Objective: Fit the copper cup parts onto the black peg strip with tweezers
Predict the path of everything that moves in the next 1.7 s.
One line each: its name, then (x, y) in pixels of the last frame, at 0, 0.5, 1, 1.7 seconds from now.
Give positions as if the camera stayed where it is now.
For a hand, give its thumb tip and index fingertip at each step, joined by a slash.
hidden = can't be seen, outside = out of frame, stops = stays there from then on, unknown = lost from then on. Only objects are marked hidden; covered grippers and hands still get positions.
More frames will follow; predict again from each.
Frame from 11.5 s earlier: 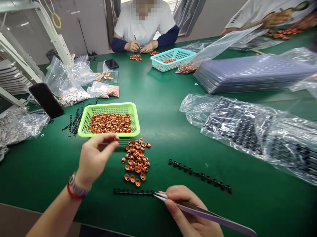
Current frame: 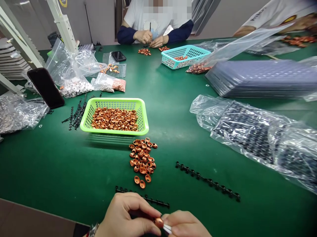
metal tweezers with white tips: hidden hidden (190, 216) (197, 214)
black peg strip: (144, 197) (144, 197) (146, 199) (152, 200)
left hand: (172, 234)/(163, 219) (131, 164)/(135, 160) (137, 177)/(141, 183) (138, 199)/(148, 200)

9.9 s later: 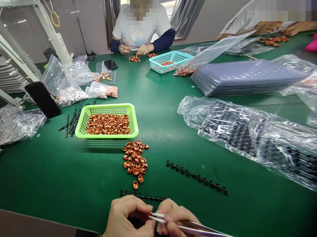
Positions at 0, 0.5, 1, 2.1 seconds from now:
copper cup part: (150, 214) (119, 149) hidden hidden
left hand: (149, 221)/(154, 216) (120, 154)/(121, 150) (132, 177)/(137, 181) (134, 207)/(140, 211)

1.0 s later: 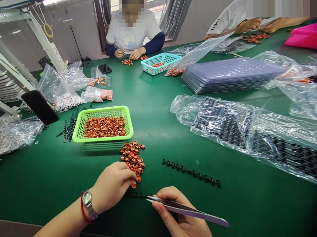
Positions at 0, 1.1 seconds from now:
left hand: (131, 178)/(136, 182) (134, 208)/(141, 212)

